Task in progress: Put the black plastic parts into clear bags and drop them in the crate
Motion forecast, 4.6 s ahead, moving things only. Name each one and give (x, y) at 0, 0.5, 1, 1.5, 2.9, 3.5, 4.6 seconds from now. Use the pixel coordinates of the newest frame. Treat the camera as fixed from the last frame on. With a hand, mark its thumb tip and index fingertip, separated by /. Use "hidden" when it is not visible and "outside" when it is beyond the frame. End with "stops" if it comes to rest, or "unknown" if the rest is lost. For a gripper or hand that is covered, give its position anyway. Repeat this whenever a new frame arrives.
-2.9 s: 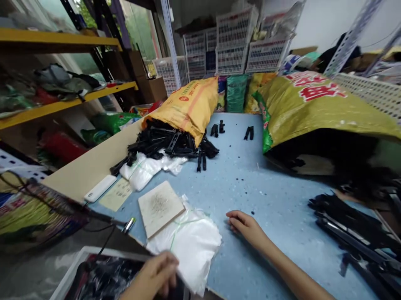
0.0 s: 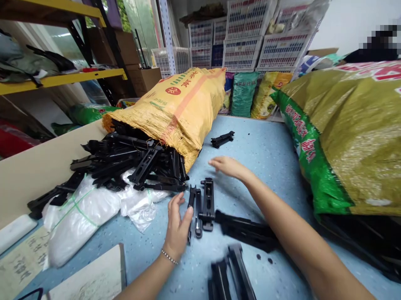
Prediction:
black plastic part: (222, 139) (218, 140) (247, 214) outside hidden hidden hidden
black plastic part: (219, 282) (219, 282) (219, 282) outside outside stops
black plastic part: (207, 203) (207, 203) (213, 223) (226, 266) stops
black plastic part: (194, 212) (193, 211) (199, 218) (201, 265) stops
left hand: (187, 209)/(181, 196) (195, 212)/(186, 197) (205, 226)/(202, 204) unknown
right hand: (210, 166)/(210, 166) (215, 151)/(213, 152) (267, 247)/(254, 241) unknown

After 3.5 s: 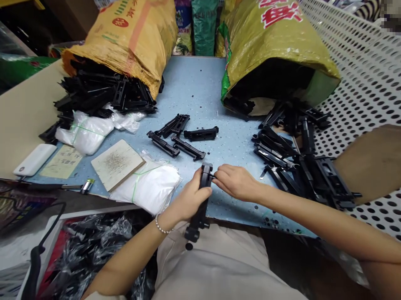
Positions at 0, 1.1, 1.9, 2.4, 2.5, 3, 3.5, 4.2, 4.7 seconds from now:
black plastic part: (201, 200) (189, 182) (218, 199) stops
black plastic part: (189, 149) (189, 149) (197, 175) (192, 173) (191, 173) (229, 190) stops
black plastic part: (201, 133) (201, 133) (201, 133) (201, 133) (201, 133) (203, 135) (198, 180) (184, 177) (202, 184)
left hand: (210, 189)/(208, 169) (191, 170)/(194, 167) (200, 168)/(202, 166) (192, 162)/(198, 165) (193, 164)/(190, 161) (196, 172)/(193, 164) (199, 166)/(197, 160) (187, 169)/(187, 164) (181, 169)/(173, 162)
right hand: (212, 182)/(218, 187) (201, 200)/(211, 206) (212, 159)/(211, 157) (200, 202)/(202, 193) (198, 195)/(202, 194) (207, 136)/(207, 135) (212, 162)/(212, 157) (190, 168)/(194, 170) (179, 148)/(181, 151)

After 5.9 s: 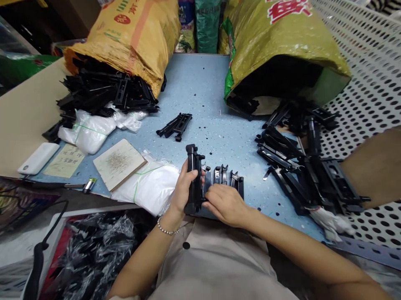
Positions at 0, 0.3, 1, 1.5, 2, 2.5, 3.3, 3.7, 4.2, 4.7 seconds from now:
black plastic part: (237, 187) (237, 187) (237, 187) (237, 187) (237, 187) (266, 204) (246, 171) stops
black plastic part: (194, 179) (190, 181) (201, 170) stops
black plastic part: (182, 125) (182, 125) (193, 139) (194, 178) (177, 174) (186, 183) (197, 181) (192, 179) (172, 165) (170, 171)
clear plastic bag: hidden hidden hidden hidden hidden hidden hidden (162, 184) (157, 186) (154, 187)
left hand: (198, 170)/(199, 163) (189, 174)/(187, 162) (178, 167)/(174, 159) (190, 164)/(194, 160) (170, 160)/(179, 163) (192, 171)/(184, 164) (180, 188)/(166, 175) (162, 189)/(156, 194) (161, 189)/(160, 193) (136, 195)/(145, 183)
right hand: (204, 207)/(209, 204) (212, 164)/(209, 164) (201, 131)/(197, 123) (203, 160)/(202, 155) (190, 194)/(198, 185) (269, 199)/(278, 198) (198, 200)/(197, 194) (194, 195)/(192, 195) (178, 173)/(170, 180) (173, 186)/(169, 191)

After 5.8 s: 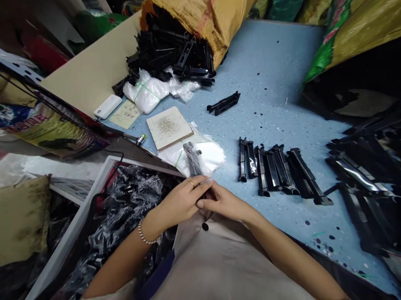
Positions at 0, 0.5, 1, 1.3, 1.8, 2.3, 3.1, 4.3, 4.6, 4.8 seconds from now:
black plastic part: (266, 170) (266, 170) (266, 170) (266, 170) (266, 170) (266, 170) (266, 170) (266, 170) (266, 170) (257, 168)
black plastic part: (247, 159) (247, 159) (246, 160) (243, 160) (236, 159) (228, 176) (209, 161) hidden hidden hidden
right hand: (203, 199)/(197, 189) (219, 184)/(214, 182) (248, 169)/(254, 165) (247, 168)/(249, 160) (230, 174)/(224, 171) (226, 189)/(218, 189) (215, 186)/(215, 176) (220, 189)/(215, 188) (270, 182)/(266, 176) (267, 180)/(267, 168)

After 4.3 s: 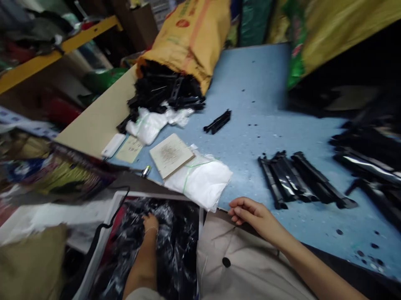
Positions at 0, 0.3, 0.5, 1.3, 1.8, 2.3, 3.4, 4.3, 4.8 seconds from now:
black plastic part: (274, 180) (274, 180) (271, 179) (252, 175) (228, 167) (233, 162) (220, 177) hidden hidden
left hand: (164, 219)/(158, 216) (179, 216)/(172, 219) (214, 207)/(212, 208) (217, 187)/(210, 189) (200, 180)/(200, 180) (214, 188)/(206, 184) (215, 206)/(226, 180) (134, 268)/(127, 271) (155, 290)/(147, 295)
right hand: (234, 210)/(229, 209) (284, 193)/(279, 187) (280, 191)/(277, 178) (257, 191)/(248, 190) (227, 183)/(222, 180) (233, 181)/(228, 179) (226, 190)/(221, 192) (233, 196)/(231, 189) (231, 195)/(230, 189)

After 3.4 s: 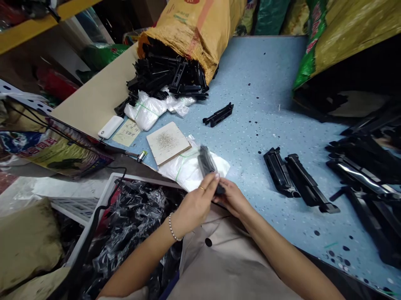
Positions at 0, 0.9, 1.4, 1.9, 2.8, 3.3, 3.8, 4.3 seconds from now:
black plastic part: (281, 172) (281, 172) (281, 172) (277, 171) (249, 184) (240, 156) (215, 153) (238, 177)
left hand: (202, 198)/(216, 174) (122, 245)/(116, 247) (141, 265)/(133, 268) (166, 229)/(158, 240) (211, 175)/(206, 180) (212, 180)/(207, 184) (198, 175)/(198, 180) (199, 176)/(204, 171)
right hand: (215, 183)/(211, 185) (221, 190)/(221, 183) (220, 189)/(220, 183) (271, 175)/(275, 169) (258, 186)/(257, 185) (241, 170)/(234, 173) (215, 167)/(212, 170) (231, 192)/(225, 197)

